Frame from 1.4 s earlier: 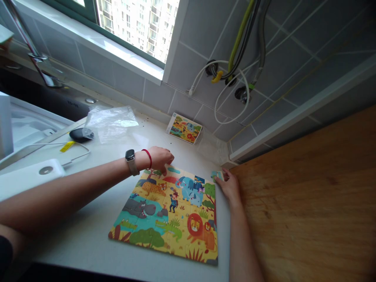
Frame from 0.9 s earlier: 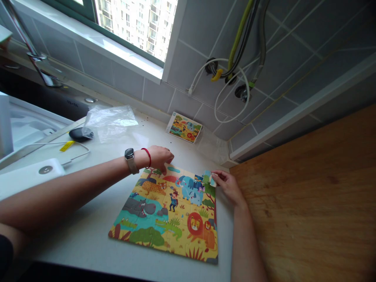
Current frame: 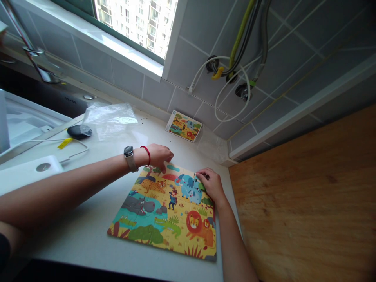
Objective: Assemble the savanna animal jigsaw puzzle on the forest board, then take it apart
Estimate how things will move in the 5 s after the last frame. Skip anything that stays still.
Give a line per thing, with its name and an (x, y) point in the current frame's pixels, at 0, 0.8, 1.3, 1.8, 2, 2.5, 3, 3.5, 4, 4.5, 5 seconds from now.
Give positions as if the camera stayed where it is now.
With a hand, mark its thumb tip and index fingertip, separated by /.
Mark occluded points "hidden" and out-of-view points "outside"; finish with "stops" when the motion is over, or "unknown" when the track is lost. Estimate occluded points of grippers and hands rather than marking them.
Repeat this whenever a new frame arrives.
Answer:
left hand: (164, 172)/(167, 163) (164, 173)/(167, 163) (166, 173)/(169, 162) (177, 200)/(183, 177) (171, 215)/(182, 186) (171, 215)/(181, 188) (171, 205)/(179, 186) (169, 189)/(173, 177) (159, 167)/(157, 158) (155, 160)/(155, 153) (156, 172)/(163, 157)
right hand: (197, 173)/(196, 176) (195, 178)/(194, 174) (196, 174)/(199, 161) (185, 179)/(190, 165) (186, 178)/(191, 165) (190, 180)/(187, 180) (179, 198)/(176, 192) (193, 197)/(192, 191) (193, 197)/(192, 190) (194, 196)/(191, 192) (198, 198)/(194, 193)

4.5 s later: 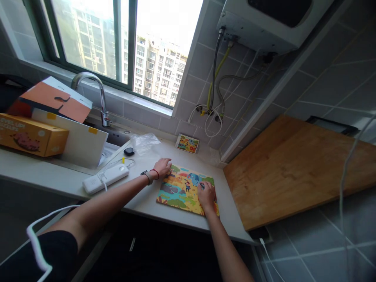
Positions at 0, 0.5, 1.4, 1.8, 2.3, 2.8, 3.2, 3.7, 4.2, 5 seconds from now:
corner jigsaw piece with green tree: (175, 169) (175, 169) (175, 169) (173, 168) (173, 168) (176, 167) (178, 167) (179, 168) (181, 168) (188, 168)
left hand: (173, 165)/(172, 161) (175, 172)/(177, 163) (175, 174)/(174, 166) (174, 175)/(173, 166) (172, 173)/(173, 165) (174, 164)/(174, 163) (177, 164)/(175, 161) (180, 168)/(177, 167) (181, 168)/(178, 165) (176, 183)/(180, 172)
right hand: (200, 184)/(199, 184) (203, 184)/(200, 184) (199, 183)/(198, 184) (182, 173)/(181, 169) (180, 171)/(177, 166) (183, 168)/(181, 164) (183, 168)/(183, 165) (184, 166)/(183, 164) (180, 170)/(179, 165) (190, 164)/(192, 162)

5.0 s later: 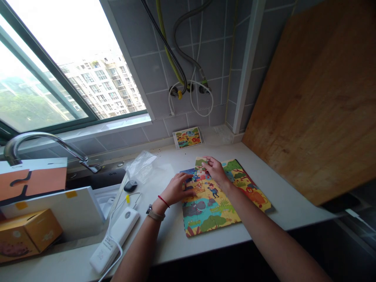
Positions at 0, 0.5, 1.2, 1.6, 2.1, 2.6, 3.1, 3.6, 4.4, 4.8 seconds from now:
left hand: (197, 194)/(195, 177) (200, 196)/(197, 183) (190, 200)/(188, 179) (180, 177)/(179, 173) (181, 174)/(181, 175) (183, 178)/(182, 182) (184, 206)/(184, 196) (186, 216)/(184, 211) (189, 228)/(195, 213) (190, 227)/(197, 216)
right hand: (201, 163)/(202, 158) (204, 165)/(203, 158) (195, 177)/(191, 172) (187, 194)/(183, 181) (184, 200)/(179, 186) (184, 184)/(181, 178) (183, 186)/(182, 182) (184, 185)/(185, 182) (186, 186)/(188, 183) (186, 196)/(183, 196)

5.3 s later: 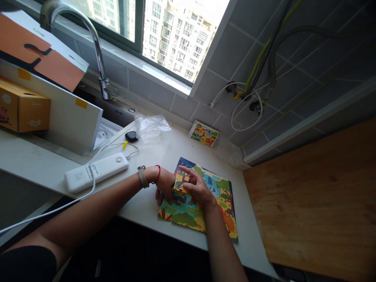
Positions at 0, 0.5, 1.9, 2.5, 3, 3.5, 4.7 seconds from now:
stack of savanna jigsaw pieces: (184, 182) (185, 179) (196, 246) (188, 241) (184, 217) (193, 200) (199, 178)
left hand: (172, 210)/(178, 205) (170, 210)/(174, 203) (173, 205)/(173, 199) (174, 201)/(174, 197) (183, 189)/(175, 188) (188, 174)/(181, 175) (201, 184)/(189, 191)
right hand: (183, 186)/(179, 167) (184, 184)/(184, 168) (202, 249)/(183, 239) (188, 244)/(172, 231) (184, 223)/(174, 210) (193, 197)/(187, 190) (202, 179)/(198, 177)

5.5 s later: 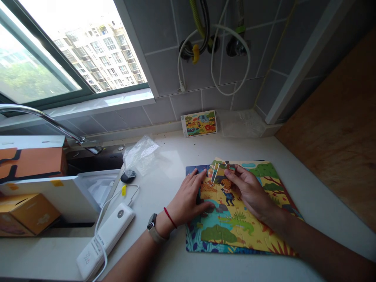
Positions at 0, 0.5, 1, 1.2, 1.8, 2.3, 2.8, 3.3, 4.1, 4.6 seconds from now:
stack of savanna jigsaw pieces: (220, 173) (222, 171) (214, 181) (214, 185) (220, 178) (219, 178) (213, 188) (222, 177) (253, 272) (215, 182)
left hand: (213, 206)/(208, 171) (202, 186)/(207, 175) (205, 185)/(201, 175) (210, 194)/(207, 177) (214, 230)/(211, 193) (207, 198)/(204, 193) (207, 193)/(207, 175) (220, 269)/(213, 214) (212, 241)/(214, 220) (203, 186)/(203, 182)
right hand: (224, 170)/(222, 169) (227, 167)/(226, 165) (216, 184)/(216, 177) (214, 186)/(212, 182) (222, 174)/(218, 173) (223, 174)/(220, 173) (215, 187)/(210, 186) (223, 172)/(223, 172) (245, 195)/(231, 186) (220, 178)/(217, 177)

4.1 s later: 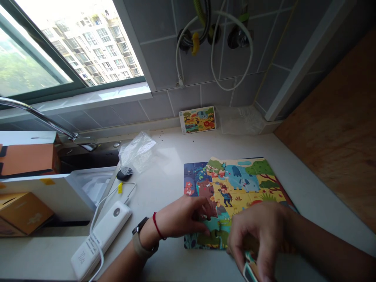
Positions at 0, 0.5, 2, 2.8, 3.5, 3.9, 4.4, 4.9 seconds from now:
corner jigsaw piece with green tree: (215, 168) (215, 168) (221, 162) hidden hidden hidden hidden hidden
stack of savanna jigsaw pieces: (252, 269) (214, 179) (236, 157) (233, 155) (232, 156) (229, 156) (232, 156) (232, 160)
left hand: (211, 238)/(212, 217) (202, 183)/(201, 179) (218, 173)/(220, 151) (228, 160)/(222, 159) (221, 138)/(229, 155) (221, 148)/(221, 158) (235, 161)/(232, 155) (229, 166)/(226, 154)
right hand: (245, 193)/(230, 183) (219, 175)/(215, 174) (242, 151)/(239, 151) (238, 151)/(237, 151) (235, 153)/(238, 151) (227, 158)/(231, 155) (230, 158)/(231, 145) (228, 166)/(227, 155)

